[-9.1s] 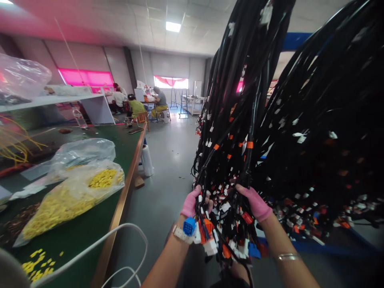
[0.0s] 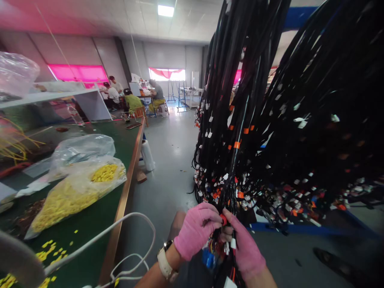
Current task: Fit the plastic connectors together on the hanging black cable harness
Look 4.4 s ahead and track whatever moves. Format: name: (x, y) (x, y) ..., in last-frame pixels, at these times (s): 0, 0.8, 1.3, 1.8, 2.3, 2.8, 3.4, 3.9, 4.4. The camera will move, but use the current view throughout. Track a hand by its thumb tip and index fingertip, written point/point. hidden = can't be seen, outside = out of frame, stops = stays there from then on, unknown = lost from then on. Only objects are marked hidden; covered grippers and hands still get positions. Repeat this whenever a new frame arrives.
black cable harness with coloured connectors: (229, 197) (231, 197) (231, 197) (231, 197) (230, 197) (216, 192) (212, 190) stops
left hand: (220, 222)/(224, 226) (226, 227)/(224, 223) (226, 225)/(221, 223) (221, 218)/(222, 219) (226, 230)/(226, 229) (206, 219)/(208, 212) (196, 217)/(199, 215) (200, 224)/(207, 217) (204, 212)/(206, 215)

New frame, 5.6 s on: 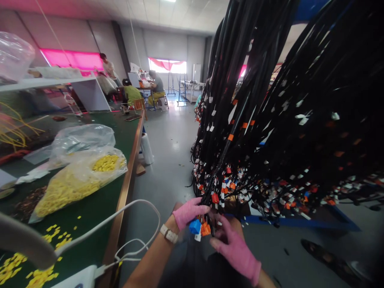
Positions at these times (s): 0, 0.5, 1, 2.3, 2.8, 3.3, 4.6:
black cable harness with coloured connectors: (214, 184) (214, 185) (215, 184) (241, 191) (260, 190) (251, 192) (237, 194)
left hand: (212, 209)/(212, 207) (202, 207)/(202, 217) (199, 209)/(204, 215) (237, 236)/(236, 242) (243, 200)/(243, 194) (225, 220)/(223, 225) (223, 221)/(226, 209)
right hand: (215, 237)/(212, 215) (233, 221)/(229, 218) (235, 218)/(234, 211) (241, 218)/(231, 215) unknown

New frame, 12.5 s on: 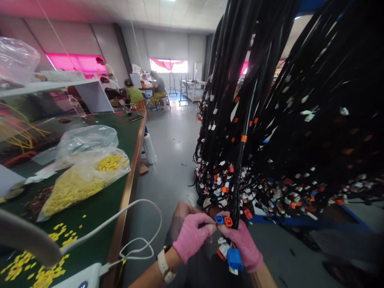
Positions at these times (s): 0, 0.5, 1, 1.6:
left hand: (214, 228)/(217, 231) (215, 218)/(213, 220) (215, 216)/(212, 221) (216, 218)/(211, 218)

